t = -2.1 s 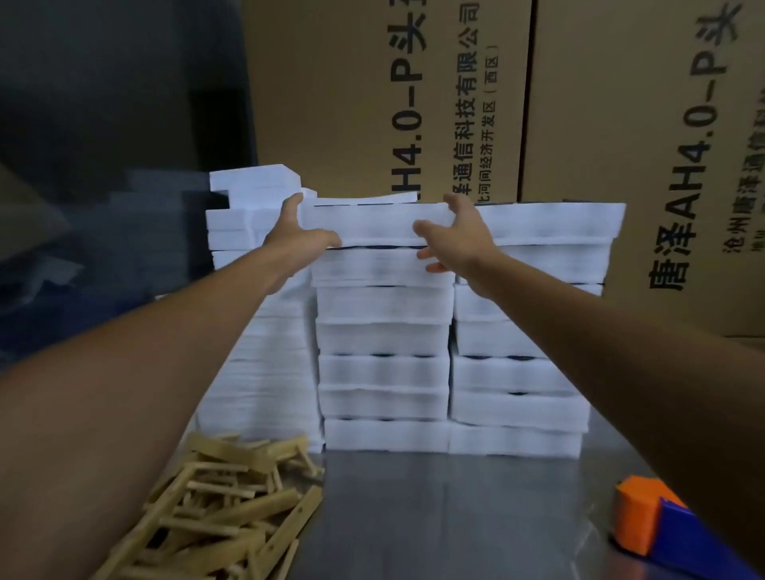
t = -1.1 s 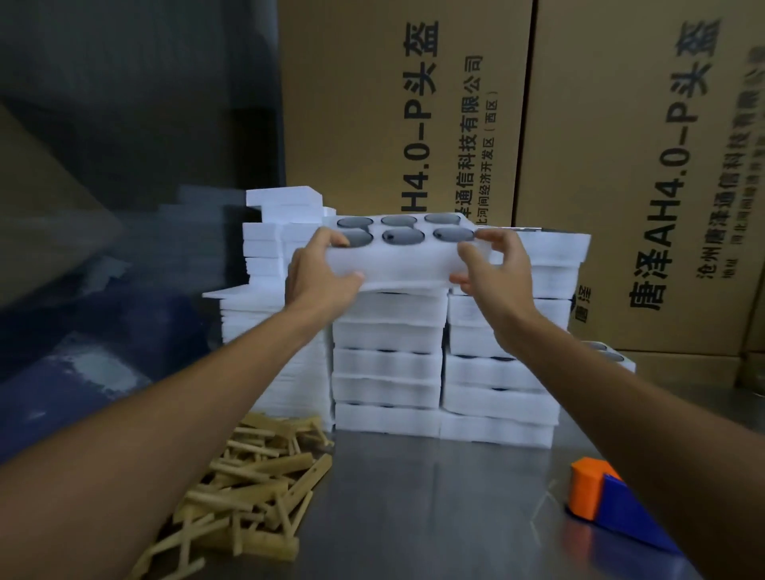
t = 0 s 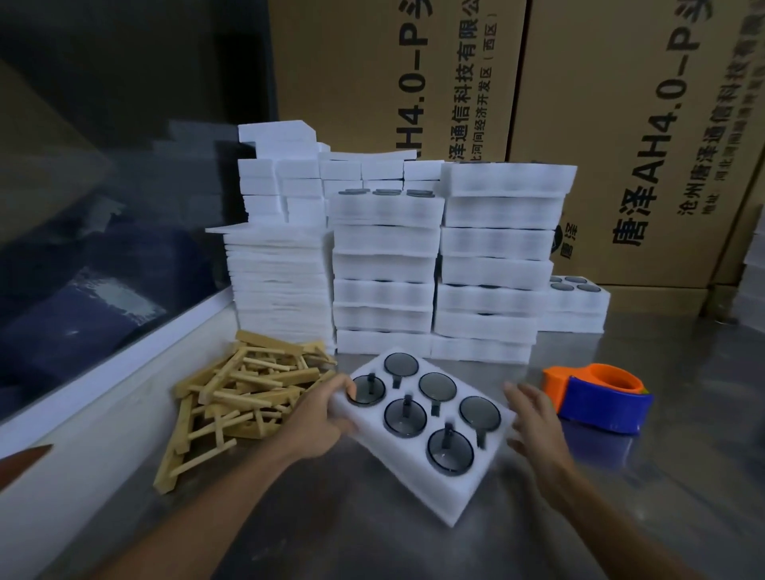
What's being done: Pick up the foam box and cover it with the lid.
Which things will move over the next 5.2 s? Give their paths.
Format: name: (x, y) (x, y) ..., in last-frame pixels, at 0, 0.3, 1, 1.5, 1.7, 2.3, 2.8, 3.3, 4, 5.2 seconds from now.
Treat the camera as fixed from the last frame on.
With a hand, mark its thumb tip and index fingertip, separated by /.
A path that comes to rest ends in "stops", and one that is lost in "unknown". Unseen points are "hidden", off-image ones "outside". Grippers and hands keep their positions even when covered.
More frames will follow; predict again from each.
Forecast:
white foam tray with six cups: (424, 425) (431, 409) (423, 422) (424, 464) stops
thin white foam sheet: hidden hidden hidden hidden hidden hidden (267, 233) (272, 247) (405, 295) (421, 405)
thin white foam sheet: hidden hidden hidden hidden hidden hidden (271, 239) (268, 258) (311, 378) (311, 378)
left hand: (345, 429)/(356, 401) (365, 381)/(360, 352) (389, 409)/(389, 395) (303, 242)/(300, 215) (295, 251)/(299, 223) (299, 248)/(306, 246) (271, 244)/(273, 247) (262, 267)/(262, 270) (355, 270)/(360, 267) (388, 387)/(380, 384)
right hand: (501, 388)/(506, 386) (474, 410)/(468, 416) (463, 413)/(471, 431) (463, 389)/(465, 398) (469, 384)/(465, 393) (471, 383)/(465, 392) (472, 391)/(466, 395) (471, 388)/(466, 396) (424, 318)/(447, 299) (447, 397)/(459, 376)

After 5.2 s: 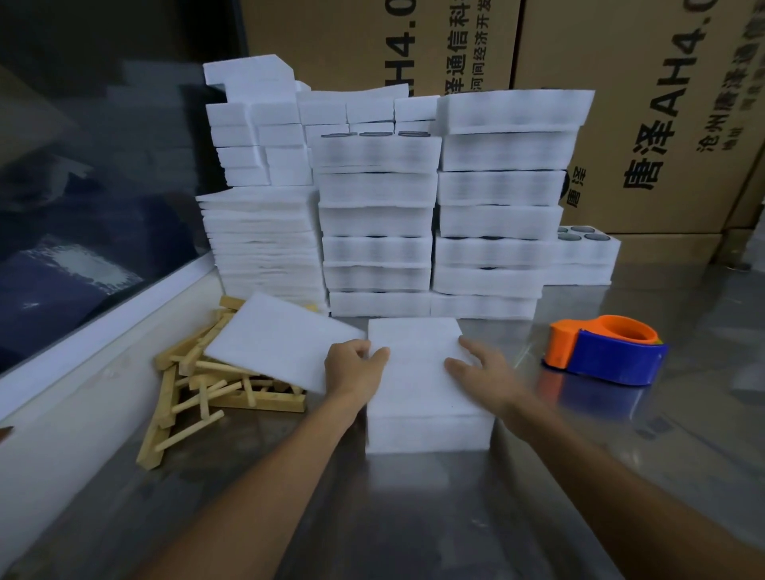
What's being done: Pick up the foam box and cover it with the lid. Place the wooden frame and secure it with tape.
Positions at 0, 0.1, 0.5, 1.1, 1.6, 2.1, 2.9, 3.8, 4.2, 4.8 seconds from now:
wooden frame with three pegs: hidden hidden hidden hidden hidden (204, 359) (291, 235) (404, 340) stops
left hand: (385, 348)/(376, 345) (381, 348)/(369, 342) (379, 350)/(373, 346) (380, 342)/(378, 345) (223, 291)/(228, 289) (214, 328)/(209, 345) (274, 216)/(270, 209) (388, 320)/(376, 336) (391, 326)/(391, 337) (402, 340)/(400, 340)
right hand: (448, 356)/(461, 333) (448, 358)/(459, 335) (447, 359)/(457, 338) (418, 353)/(456, 324) (418, 355)/(437, 325) (418, 356)/(438, 328) (419, 357)/(438, 334) (421, 348)/(435, 341) (431, 340)/(436, 341) (448, 333)/(451, 335)

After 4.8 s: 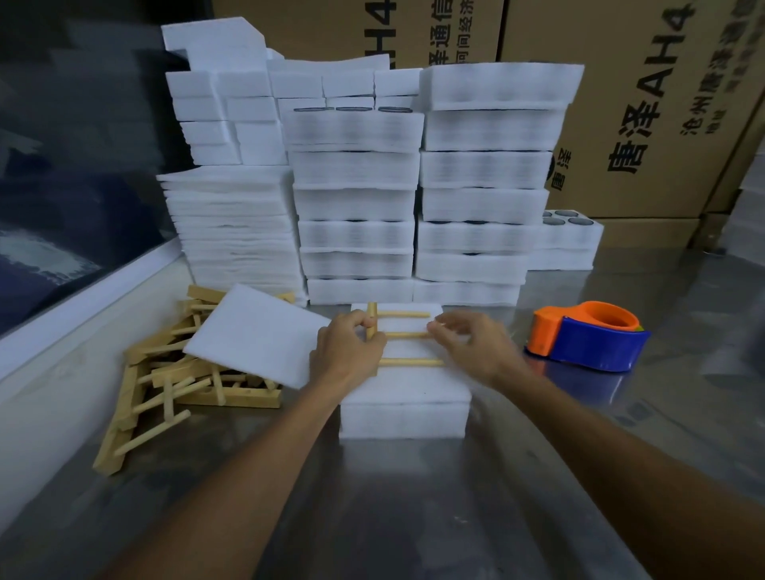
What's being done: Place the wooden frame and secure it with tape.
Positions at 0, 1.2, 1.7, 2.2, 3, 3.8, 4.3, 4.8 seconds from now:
orange and blue tape dispenser: (588, 336) (515, 277) (436, 260) (435, 263) (459, 287) (463, 294) (447, 299) (442, 303)
left hand: (382, 331)/(380, 331) (375, 319)/(382, 334) (344, 292)/(361, 273) (357, 296)/(360, 299) (342, 307)/(338, 286) (326, 298)/(329, 300) (318, 322)/(325, 326) (307, 333)/(323, 336)
right hand: (430, 323)/(433, 325) (510, 286)/(539, 278) (433, 265)/(455, 254) (434, 270)/(455, 259) (464, 289)/(479, 279) (439, 265)/(459, 280) (404, 262)/(440, 284) (397, 276)/(436, 287)

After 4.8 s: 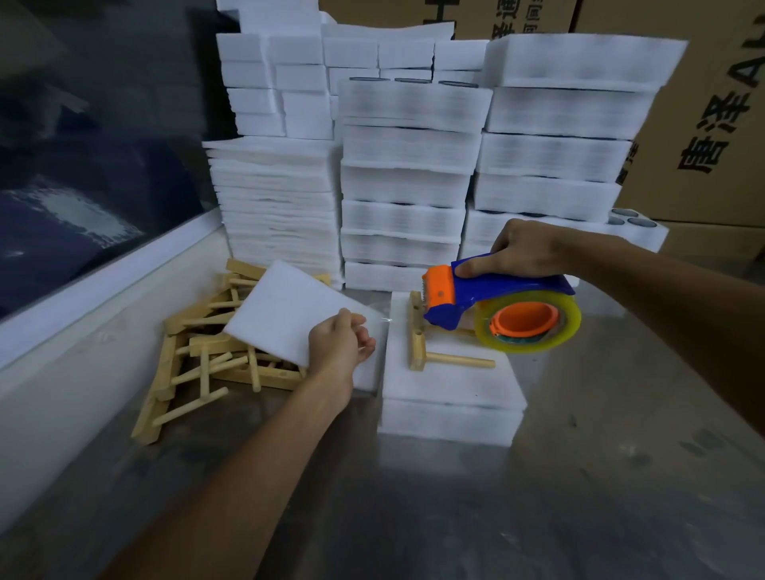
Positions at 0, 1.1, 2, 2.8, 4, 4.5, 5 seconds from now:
orange and blue tape dispenser: (501, 300) (498, 304) (492, 306) (491, 307) hidden hidden (649, 339)
left hand: (346, 319)/(363, 324) (368, 334)/(361, 369) (379, 342)/(376, 356) (442, 348)/(436, 289) (450, 356)/(433, 302) stops
right hand: (455, 267)/(490, 282) (446, 275)/(490, 277) (434, 289)/(478, 277) (430, 285)/(477, 279) unknown

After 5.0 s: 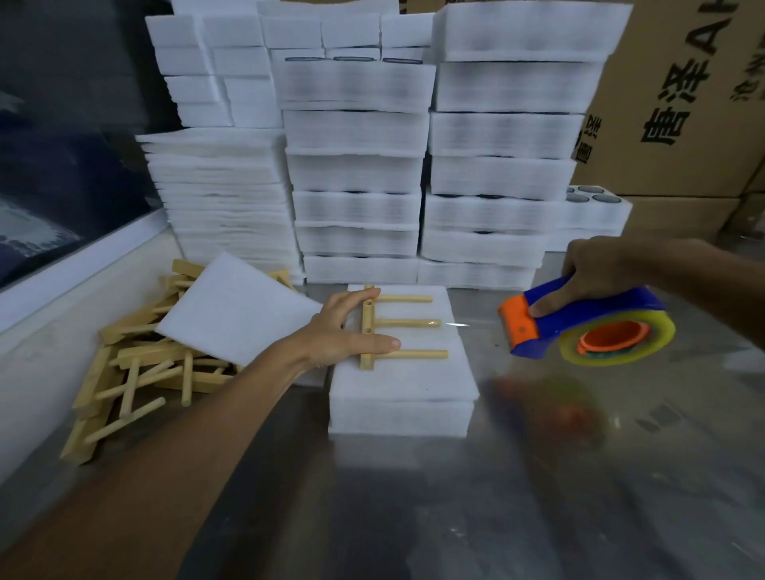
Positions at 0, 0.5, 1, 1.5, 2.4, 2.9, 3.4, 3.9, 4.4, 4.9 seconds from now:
orange and blue tape dispenser: (587, 321) (521, 331) (516, 331) (511, 331) (525, 315) (578, 334) stops
left hand: (400, 351)/(387, 293) (396, 345)/(386, 290) (398, 346)/(385, 289) (401, 347)/(386, 290) (398, 345)/(385, 288) (394, 342)/(385, 287) (400, 340)/(383, 282) (395, 332)/(351, 293) (371, 313)/(383, 307) (375, 312)/(374, 316)
right hand: (526, 315)/(572, 308) (456, 336)/(499, 303) unknown

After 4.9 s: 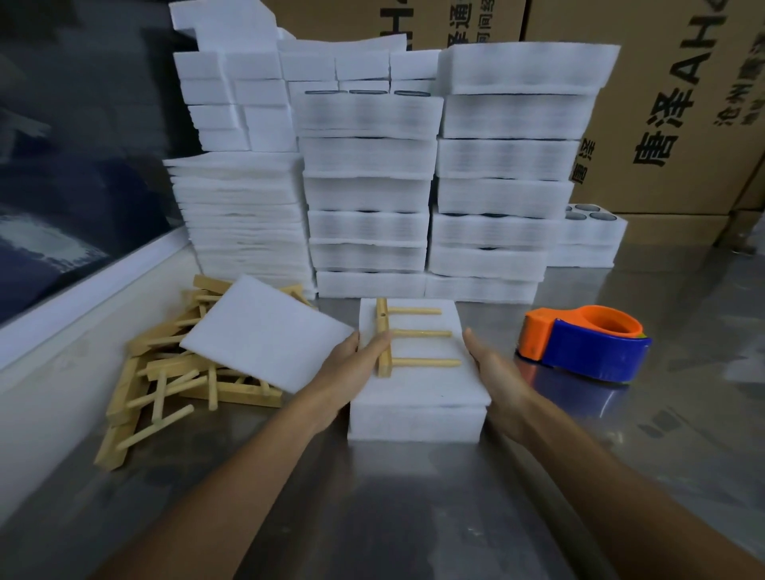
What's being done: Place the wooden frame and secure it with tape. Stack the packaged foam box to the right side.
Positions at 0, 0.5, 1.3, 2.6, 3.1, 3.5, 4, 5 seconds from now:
white foam tray with six cups: (417, 421) (432, 419) (635, 350) (610, 297) (605, 302) (609, 302) (595, 294) (614, 284)
thin white foam sheet: (416, 349) (434, 338) (642, 280) (616, 270) (606, 274) (610, 275) (603, 265) (614, 260)
wooden frame with three pegs: (397, 334) (412, 321) (627, 258) (618, 265) (611, 272) (610, 274) (600, 264) (611, 256)
orange and blue tape dispenser: (585, 342) (585, 342) (585, 342) (585, 342) (585, 342) (585, 342) (585, 342) (624, 331)
left hand: (391, 324)/(389, 328) (396, 331)/(399, 317) (513, 309)/(505, 314) (493, 350)/(463, 316) (489, 351)/(467, 326) (491, 351)/(468, 325) (494, 351)/(472, 328) (484, 375)/(472, 351)
right hand: (459, 329)/(436, 343) (465, 343)/(456, 319) (649, 323)/(641, 329) (673, 281)/(685, 297) (681, 272)/(679, 290) (609, 314)/(669, 299) (581, 288)/(619, 291) (558, 362)/(594, 356)

